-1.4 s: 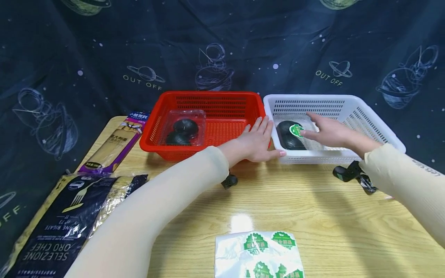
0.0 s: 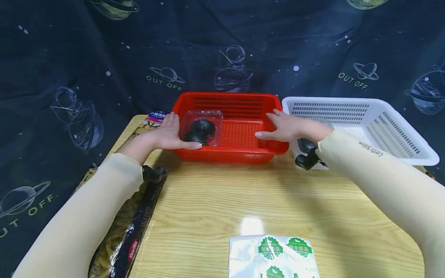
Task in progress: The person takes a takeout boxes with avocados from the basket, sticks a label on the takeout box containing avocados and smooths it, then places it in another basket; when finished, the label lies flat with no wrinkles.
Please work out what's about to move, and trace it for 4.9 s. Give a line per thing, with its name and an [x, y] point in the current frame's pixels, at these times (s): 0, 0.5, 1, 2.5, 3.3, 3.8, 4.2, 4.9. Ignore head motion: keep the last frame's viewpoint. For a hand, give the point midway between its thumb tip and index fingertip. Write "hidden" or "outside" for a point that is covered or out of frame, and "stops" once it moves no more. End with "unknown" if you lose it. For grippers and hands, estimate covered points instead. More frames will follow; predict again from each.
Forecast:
clear takeout box of avocados: [201, 130] [201, 130] [200, 129] [209, 120] [267, 152] [267, 200] [264, 196] [265, 195]
right hand: [254, 126] [204, 122] [202, 134] [208, 104] [281, 139] [281, 190] [277, 187] [278, 186]

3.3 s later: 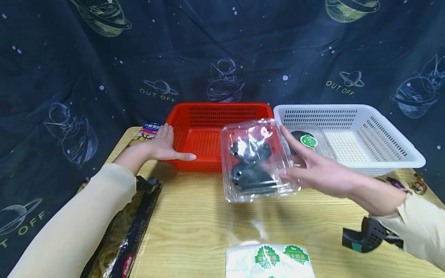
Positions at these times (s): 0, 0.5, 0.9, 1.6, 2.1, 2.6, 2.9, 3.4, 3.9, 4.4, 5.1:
clear takeout box of avocados: [257, 161] [259, 208] [257, 204] [258, 203] [258, 203] [260, 204] [261, 204] [263, 204] [258, 201] [260, 203] [264, 204]
right hand: [270, 147] [274, 197] [270, 194] [271, 193] [271, 193] [272, 192] [273, 190] [274, 191] [271, 196] [274, 179] [278, 182]

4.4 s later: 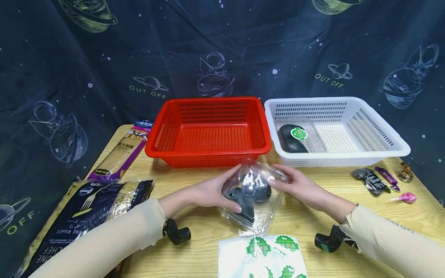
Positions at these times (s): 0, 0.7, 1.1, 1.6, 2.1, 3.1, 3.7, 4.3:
left hand: [235, 184] [223, 188] [225, 190] [227, 190] [220, 203] [229, 248] [238, 268] [236, 267]
right hand: [265, 172] [269, 175] [273, 184] [273, 183] [282, 191] [252, 244] [250, 244] [247, 246]

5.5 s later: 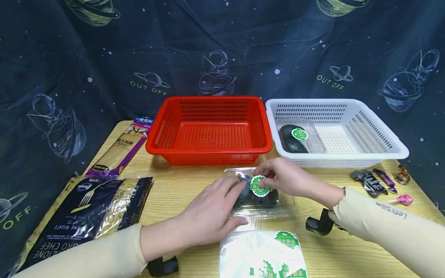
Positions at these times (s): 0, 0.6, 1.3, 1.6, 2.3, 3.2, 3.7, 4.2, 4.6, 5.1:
left hand: [241, 203] [239, 190] stops

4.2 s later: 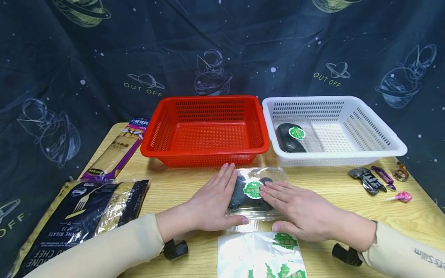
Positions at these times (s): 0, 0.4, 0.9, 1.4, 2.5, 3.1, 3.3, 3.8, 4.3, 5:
right hand: [259, 209] [253, 207] [237, 203] [243, 199] [241, 211] [260, 207] [260, 206] [239, 205] [250, 202] [250, 210]

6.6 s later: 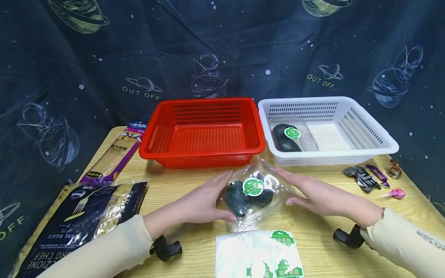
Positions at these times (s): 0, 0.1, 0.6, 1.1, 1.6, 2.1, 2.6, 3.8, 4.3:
clear takeout box of avocados: [253, 194] [253, 193] [255, 194] [257, 196] [258, 195] [257, 194] [255, 193] [278, 193] [346, 125]
round green label sticker: [253, 187] [253, 187] [257, 188] [258, 189] [256, 189] [254, 189] [252, 188] [276, 184] [347, 114]
left hand: [228, 192] [229, 193] [237, 197] [243, 195] [245, 196] [242, 196] [240, 196] [267, 137] [269, 139]
right hand: [272, 186] [270, 186] [258, 190] [260, 189] [262, 188] [265, 182] [263, 180] [286, 177] [357, 112]

